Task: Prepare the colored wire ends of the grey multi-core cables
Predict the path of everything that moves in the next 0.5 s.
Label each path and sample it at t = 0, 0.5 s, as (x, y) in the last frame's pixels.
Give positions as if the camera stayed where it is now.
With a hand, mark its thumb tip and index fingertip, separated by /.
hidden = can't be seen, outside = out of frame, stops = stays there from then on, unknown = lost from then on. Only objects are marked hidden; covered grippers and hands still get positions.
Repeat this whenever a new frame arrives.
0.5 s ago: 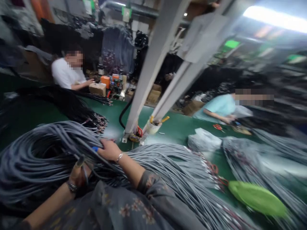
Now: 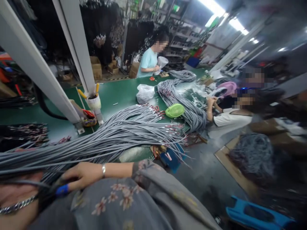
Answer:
bundle of grey multi-core cables: (62, 155) (35, 163)
right hand: (61, 193)/(64, 188) (48, 199)/(44, 186)

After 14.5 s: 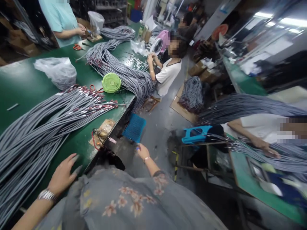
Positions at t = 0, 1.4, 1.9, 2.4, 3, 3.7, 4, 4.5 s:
stool with blue mesh cushion: (135, 128) (137, 129) (138, 133) (140, 139) (140, 139) hidden hidden hidden
left hand: (77, 168)/(81, 156) (85, 146)/(72, 148) unknown
right hand: (138, 149)/(135, 146) (138, 140)/(138, 141) unknown

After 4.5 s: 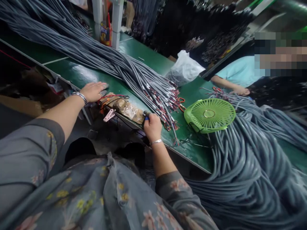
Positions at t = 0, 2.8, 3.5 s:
black-framed eyeglasses: (193, 139) (141, 123) (131, 118)
left hand: (103, 87)/(107, 87) (97, 119)/(123, 111) (100, 103)/(115, 96)

